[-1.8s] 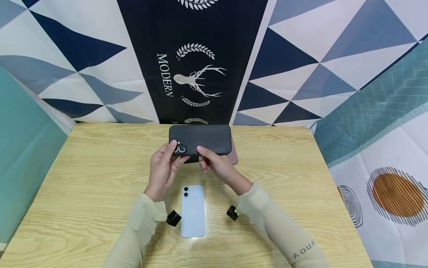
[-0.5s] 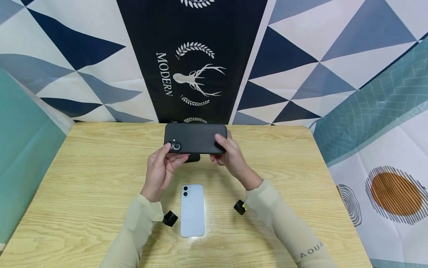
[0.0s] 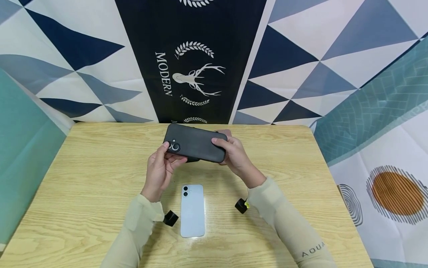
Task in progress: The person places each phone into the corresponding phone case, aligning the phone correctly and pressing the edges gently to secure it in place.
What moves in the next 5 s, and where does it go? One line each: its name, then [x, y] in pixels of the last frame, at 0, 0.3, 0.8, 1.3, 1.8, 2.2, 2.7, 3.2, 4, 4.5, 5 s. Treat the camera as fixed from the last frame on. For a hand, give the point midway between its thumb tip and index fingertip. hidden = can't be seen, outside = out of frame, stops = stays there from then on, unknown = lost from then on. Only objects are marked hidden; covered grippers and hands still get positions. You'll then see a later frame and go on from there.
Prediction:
phone in black case: [195, 143] [194, 142] [190, 142] [189, 143] [188, 141] [191, 148] [192, 156] [198, 163] [202, 143] [199, 140] [196, 139]
left hand: [180, 142] [186, 141] [195, 146] [197, 150] [195, 147] [195, 150] [197, 154] [202, 156] [193, 152] [188, 149] [184, 147]
right hand: [219, 140] [217, 138] [211, 142] [211, 143] [208, 146] [212, 152] [215, 144] [219, 143] [230, 135] [228, 139] [231, 148]

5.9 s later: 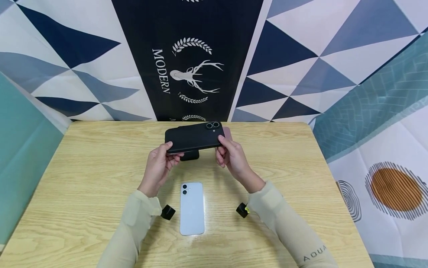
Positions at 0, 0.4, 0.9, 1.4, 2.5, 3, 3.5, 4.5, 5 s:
phone in black case: [195, 137] [197, 138] [200, 137] [205, 140] [210, 139] [209, 140] [211, 140] [204, 130] [205, 131]
left hand: [182, 145] [183, 146] [187, 145] [190, 148] [197, 154] [195, 155] [198, 158] [198, 151] [205, 153]
right hand: [229, 145] [217, 136] [219, 147] [209, 156] [208, 157] [207, 158] [206, 161] [221, 134] [221, 130]

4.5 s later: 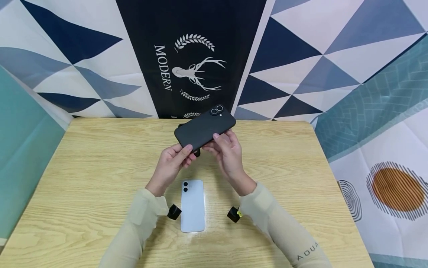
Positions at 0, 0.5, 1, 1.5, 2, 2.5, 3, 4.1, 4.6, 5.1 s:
phone in black case: [205, 128] [207, 129] [208, 133] [212, 138] [229, 138] [244, 141] [251, 143] stops
left hand: [200, 149] [206, 151] [213, 158] [211, 165] [196, 161] [184, 153] [182, 152] stops
right hand: [223, 131] [223, 128] [223, 128] [226, 133] [244, 135] [258, 137] [263, 138] [264, 138] [262, 137] [261, 135]

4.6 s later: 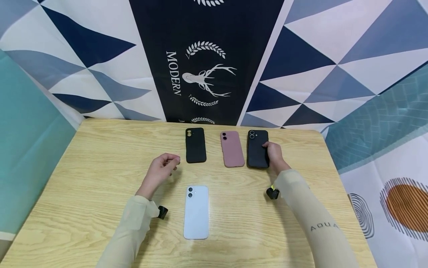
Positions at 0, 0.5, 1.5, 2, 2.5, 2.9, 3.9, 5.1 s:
left hand: [186, 159] [186, 159] [186, 155] [182, 151] [184, 148] [185, 147] [191, 145] [194, 146]
right hand: [270, 145] [269, 143] [266, 144] [266, 147] [266, 147] [266, 149] [233, 165] [209, 184]

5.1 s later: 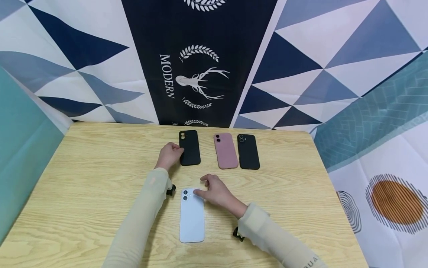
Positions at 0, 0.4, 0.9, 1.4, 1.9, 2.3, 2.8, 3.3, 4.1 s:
empty black phone case: [190, 147] [190, 147] [190, 147] [190, 147] [190, 147] [190, 146] [188, 146] [185, 148] [178, 141]
left hand: [188, 149] [189, 149] [191, 150] [194, 149] [194, 148] [193, 147] [191, 148] [186, 151] [179, 142]
right hand: [204, 186] [202, 188] [201, 191] [199, 200] [200, 204] [201, 203] [200, 196] [201, 194] [203, 193]

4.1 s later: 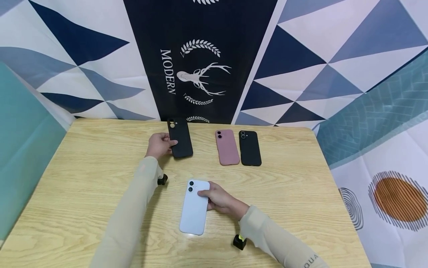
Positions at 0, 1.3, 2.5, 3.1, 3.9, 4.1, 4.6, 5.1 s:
light blue phone: [195, 207] [207, 182] [207, 177] [205, 174] stops
empty black phone case: [180, 138] [175, 148] [184, 162] [187, 164] [191, 168] stops
left hand: [181, 139] [172, 149] [182, 163] [185, 166] [189, 169] stops
right hand: [204, 189] [219, 167] [219, 162] [215, 158] [215, 157] [215, 157] [214, 156] [215, 153]

